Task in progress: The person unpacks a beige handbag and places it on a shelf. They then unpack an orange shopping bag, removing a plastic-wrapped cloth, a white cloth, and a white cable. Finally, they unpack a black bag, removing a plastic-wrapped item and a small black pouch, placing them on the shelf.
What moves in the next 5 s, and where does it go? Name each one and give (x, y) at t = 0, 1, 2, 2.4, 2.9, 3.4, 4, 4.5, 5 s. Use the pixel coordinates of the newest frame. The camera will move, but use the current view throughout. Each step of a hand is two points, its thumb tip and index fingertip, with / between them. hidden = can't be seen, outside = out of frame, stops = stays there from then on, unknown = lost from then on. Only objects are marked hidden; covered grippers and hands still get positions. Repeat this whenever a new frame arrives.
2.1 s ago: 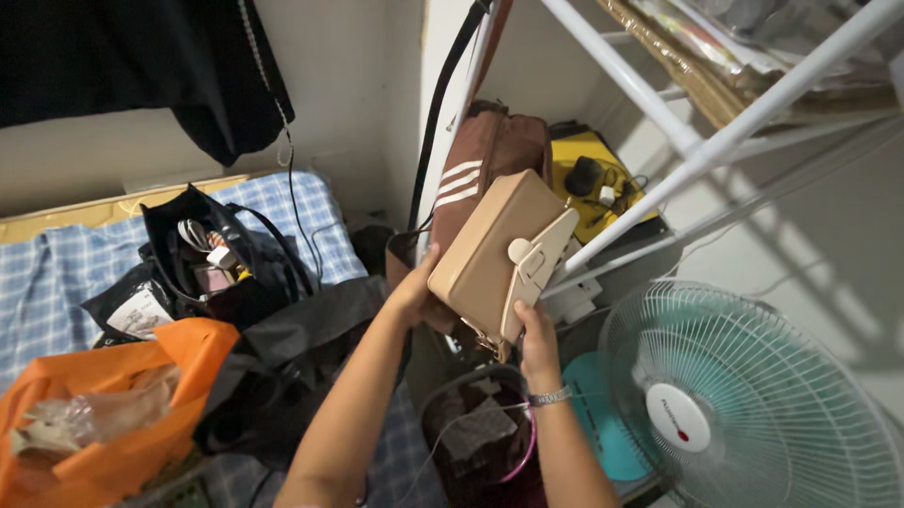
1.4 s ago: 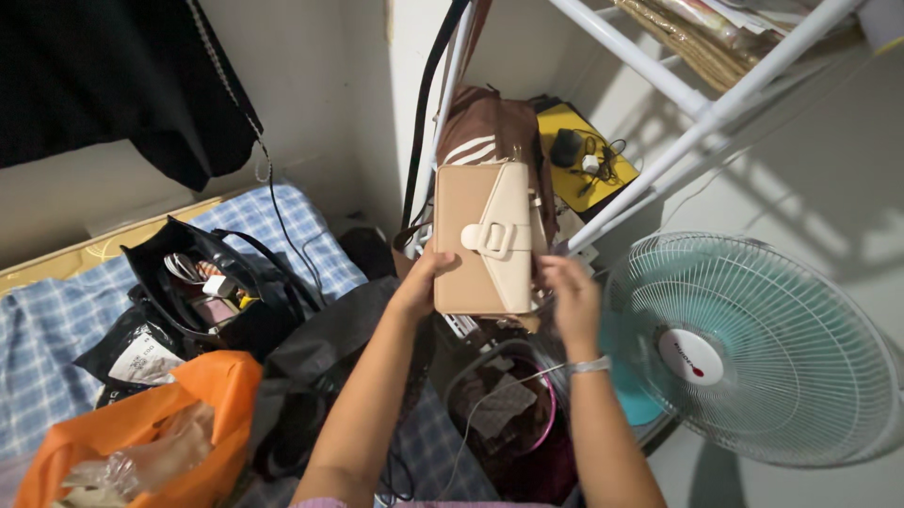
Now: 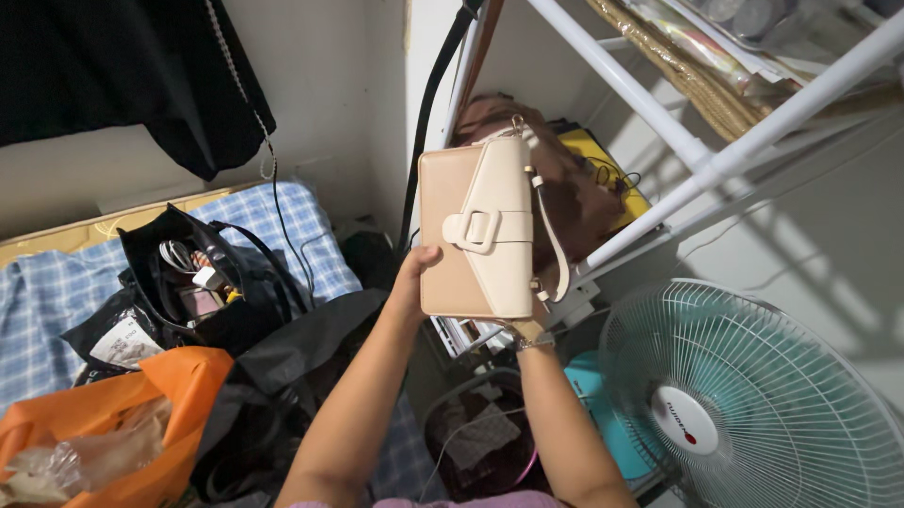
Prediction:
beige handbag: (477, 230) (451, 235) (423, 234) (417, 232) (407, 239) (400, 257) (406, 265) (420, 270) (426, 268)
brown bag with white stripes: (559, 183) (537, 191) (543, 201) (538, 197) (552, 198) (548, 199) (542, 194) (552, 192) (546, 187)
left hand: (433, 248)/(463, 238) (413, 260)/(448, 238) (387, 259)/(418, 237) (384, 261)/(412, 238) (373, 266)/(402, 248) (376, 273)/(387, 267) (386, 275)/(394, 270) (399, 278)/(397, 276) (406, 279)/(407, 272)
right hand: (501, 268)/(504, 256) (593, 271)/(570, 264) (595, 246)/(626, 233) (558, 292)/(560, 298) (494, 310)/(494, 302) (490, 289)/(493, 274) (509, 258)/(514, 232) (517, 271)/(526, 259) (522, 241)/(522, 239)

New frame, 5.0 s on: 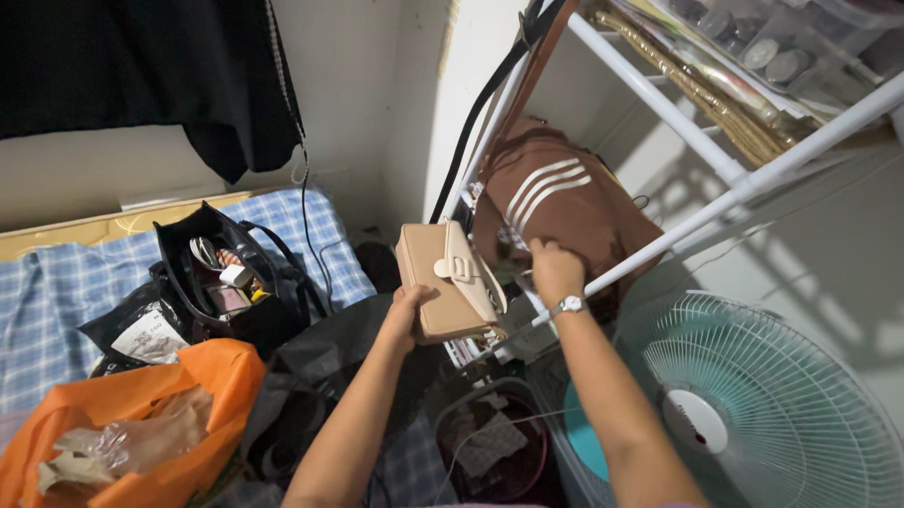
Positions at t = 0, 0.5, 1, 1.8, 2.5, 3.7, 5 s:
beige handbag: (448, 279) (450, 278) (473, 279) (488, 291) (478, 281) (479, 267) (441, 280)
brown bag with white stripes: (565, 206) (569, 214) (572, 217) (576, 221) (574, 216) (569, 223) (572, 232)
left hand: (429, 289)/(427, 282) (427, 289)/(426, 283) (449, 288)/(447, 284) (465, 295)/(464, 286) (455, 288)/(450, 281) (446, 281)/(459, 274) (381, 261)/(357, 234)
right hand: (541, 256)/(540, 254) (546, 291)/(553, 292) (542, 302)/(547, 297) (566, 322)/(572, 287) (585, 303)/(592, 301) (622, 278)/(630, 279) (503, 326)/(511, 300)

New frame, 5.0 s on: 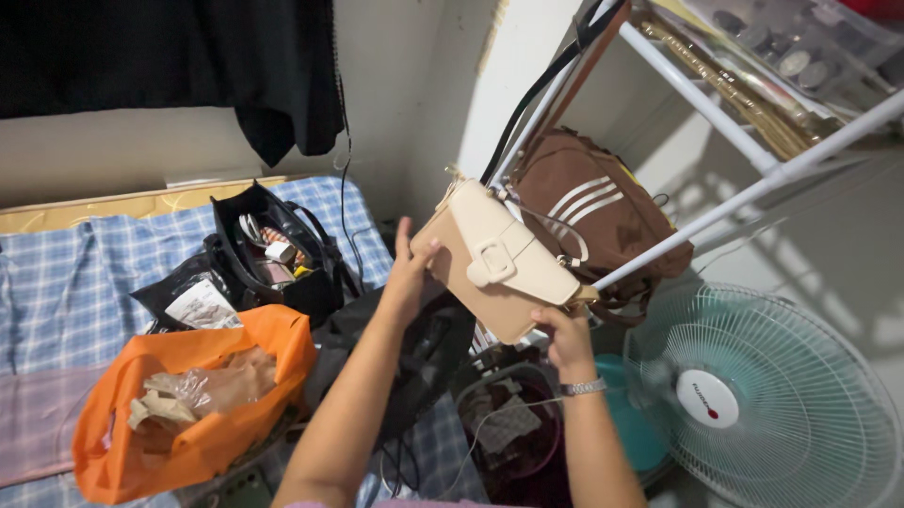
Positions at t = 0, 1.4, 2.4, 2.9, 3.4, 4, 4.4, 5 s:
beige handbag: (494, 261) (574, 156) (558, 159) (555, 136) (555, 136) (555, 136) (555, 136) hidden
orange shopping bag: (195, 404) (195, 404) (195, 404) (195, 404) (195, 404) (207, 399) (240, 387) (243, 403)
left hand: (434, 243)/(408, 219) (567, 172)/(528, 138) (529, 189)/(501, 150) (460, 303)/(450, 293) (349, 352)/(331, 334) (178, 382)/(162, 355) (182, 420)/(128, 397) (152, 434)/(144, 436)
right hand: (539, 312)/(546, 288) (566, 300)/(582, 260) (556, 304)/(569, 266) (494, 313)/(494, 279) (393, 358)/(380, 327) (260, 380)/(268, 336) (268, 411)/(234, 390) (268, 411)/(258, 393)

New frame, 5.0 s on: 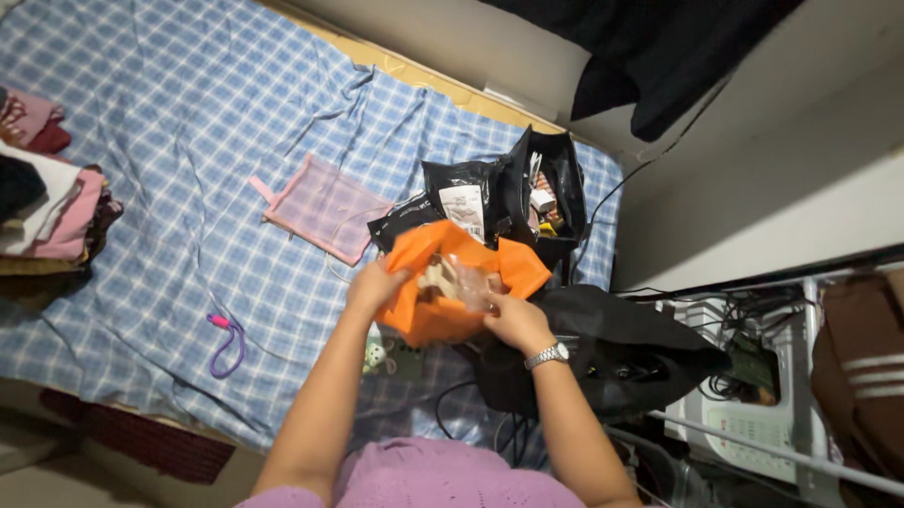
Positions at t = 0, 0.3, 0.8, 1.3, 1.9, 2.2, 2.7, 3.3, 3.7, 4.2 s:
orange shopping bag: (455, 285) (453, 275) (418, 239) (214, 169) outside (28, 143) outside stops
tan paper bag in clear plastic wrap: (455, 282) (453, 276) (446, 277) (382, 216) (344, 195) (343, 178) (335, 183) (299, 192) (341, 200) (325, 203)
left hand: (408, 267)/(397, 261) (425, 244)/(428, 234) (452, 216)/(458, 212) (320, 163)/(322, 171) (288, 201)/(298, 191) (332, 262)/(324, 201) (291, 199)/(305, 198) (322, 203)/(308, 194) (311, 202)/(326, 194) (294, 162)/(304, 156)
right hand: (488, 319)/(485, 297) (479, 279)/(482, 260) (435, 293)/(450, 276) (418, 236)/(430, 219) (379, 216)/(398, 184) (382, 200)/(402, 170) (357, 251)/(367, 228) (343, 235)/(342, 241) (359, 219)/(370, 196) (383, 219)/(379, 220)

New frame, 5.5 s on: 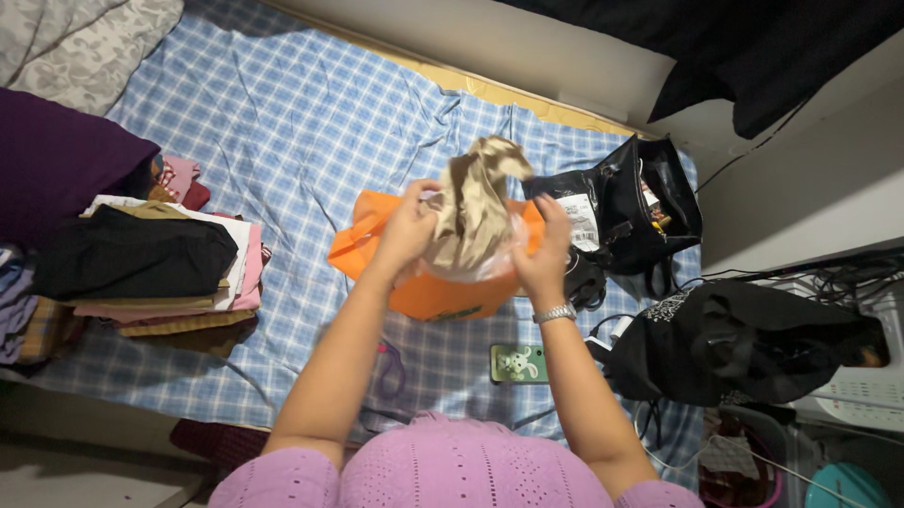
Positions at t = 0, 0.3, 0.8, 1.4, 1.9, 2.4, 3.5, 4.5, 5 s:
tan paper bag in clear plastic wrap: (473, 214) (462, 214) (462, 222) (487, 241) (483, 249) (482, 268) (487, 263) (544, 239) (555, 228)
left hand: (434, 216)/(441, 192) (455, 236)/(464, 233) (445, 261)/(459, 217) (427, 253)/(428, 223) (448, 256)/(453, 224) (422, 274)/(432, 224) (456, 250)/(474, 215) (449, 282)/(429, 213) (446, 224)/(430, 198)
right hand: (517, 238)/(540, 204) (485, 262)/(467, 234) (468, 239)/(487, 206) (527, 251)/(534, 225) (511, 276)/(501, 245) (485, 320)/(496, 300) (473, 287)/(467, 268) (558, 215)/(557, 208) (600, 186)/(586, 176)

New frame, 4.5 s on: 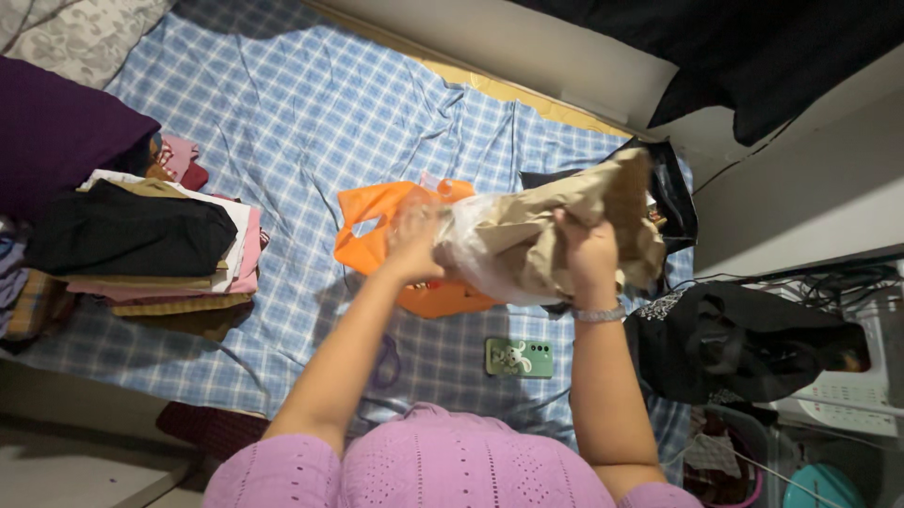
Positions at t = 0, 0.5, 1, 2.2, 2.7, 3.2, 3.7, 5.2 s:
tan paper bag in clear plastic wrap: (544, 237) (556, 226) (571, 230) (511, 244) (537, 244) (543, 260) (523, 254) (467, 212)
left hand: (447, 275)/(430, 206) (448, 217)/(433, 191) (435, 179)/(430, 186) (404, 183)/(400, 144) (418, 182)/(417, 137) (425, 192)/(443, 146) (408, 194)/(426, 163) (463, 247)/(445, 166)
right hand: (560, 214)/(559, 207) (602, 187)/(589, 176) (612, 233)/(580, 207) (564, 221)/(539, 204) (555, 212)/(535, 196) (542, 233)/(526, 219) (533, 219)/(521, 204) (523, 220)/(537, 192)

